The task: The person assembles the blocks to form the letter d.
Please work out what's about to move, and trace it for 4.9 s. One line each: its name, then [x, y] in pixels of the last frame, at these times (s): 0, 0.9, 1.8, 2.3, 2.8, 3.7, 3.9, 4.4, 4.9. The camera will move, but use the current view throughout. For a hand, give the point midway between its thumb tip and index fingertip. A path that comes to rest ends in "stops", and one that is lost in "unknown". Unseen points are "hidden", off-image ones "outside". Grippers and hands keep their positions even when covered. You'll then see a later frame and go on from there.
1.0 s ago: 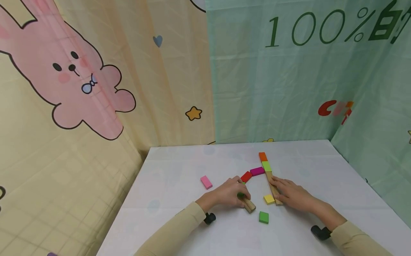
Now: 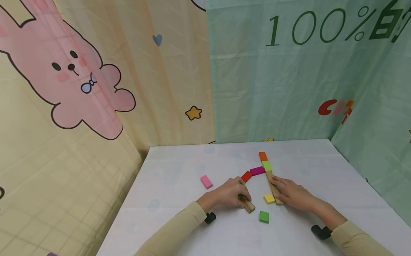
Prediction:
left hand: [247, 205] [247, 206] [247, 203] [239, 189] [231, 182] [210, 178] [206, 177] [203, 180] [205, 181]

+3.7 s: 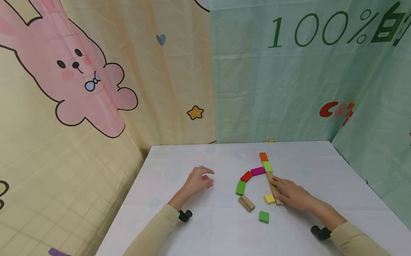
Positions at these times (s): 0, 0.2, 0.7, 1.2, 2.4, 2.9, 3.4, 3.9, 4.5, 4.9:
pink rectangular block: [207, 181] [207, 181] [207, 181] [207, 180] [214, 180] [215, 179] [217, 178] [220, 176] [227, 175] [232, 176]
left hand: [211, 178] [207, 177] [204, 180] [206, 181] [214, 179] [214, 177] [216, 176] [219, 175] [225, 174] [231, 175]

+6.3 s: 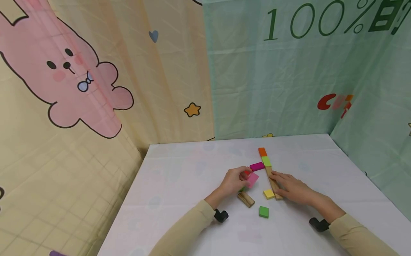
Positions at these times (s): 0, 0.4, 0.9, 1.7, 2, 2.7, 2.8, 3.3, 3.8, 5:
pink rectangular block: [252, 180] [256, 183] [260, 188] [263, 196] [264, 198] [264, 203] [264, 203] stops
left hand: [251, 179] [255, 182] [259, 188] [262, 196] [262, 198] [262, 202] [261, 203] [262, 205] [262, 205] [252, 186]
right hand: [271, 185] [272, 185] [271, 185] [271, 185] [271, 185] [271, 185] [271, 185] [271, 184] [271, 184] [275, 200]

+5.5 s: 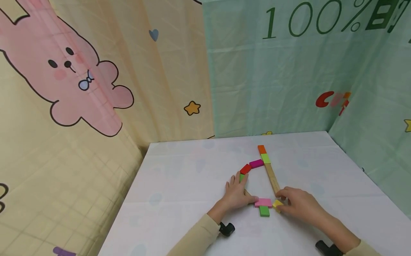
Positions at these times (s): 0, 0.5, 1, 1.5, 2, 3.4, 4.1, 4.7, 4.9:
right hand: [276, 207] [276, 209] [277, 207] [277, 206] [275, 205] [272, 206] [272, 207] [268, 206] [266, 207]

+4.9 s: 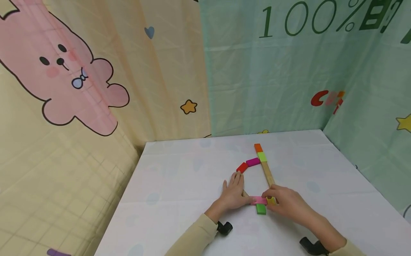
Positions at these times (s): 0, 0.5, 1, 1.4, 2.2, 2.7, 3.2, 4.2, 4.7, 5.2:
green square block: [261, 209] [261, 209] [261, 210] [261, 212] [262, 212] [262, 211] [264, 208] [271, 198] [275, 196] [279, 196]
right hand: [263, 205] [261, 212] [260, 214] [259, 216] [259, 216] [260, 215] [261, 212] [268, 201] [272, 199] [277, 200]

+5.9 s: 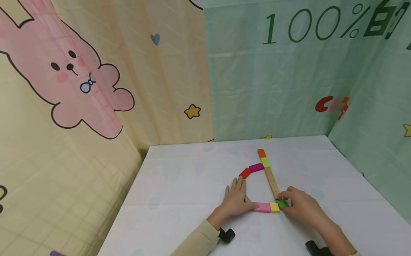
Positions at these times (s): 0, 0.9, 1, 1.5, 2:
right hand: [278, 207] [279, 207] [280, 206] [281, 204] [276, 192]

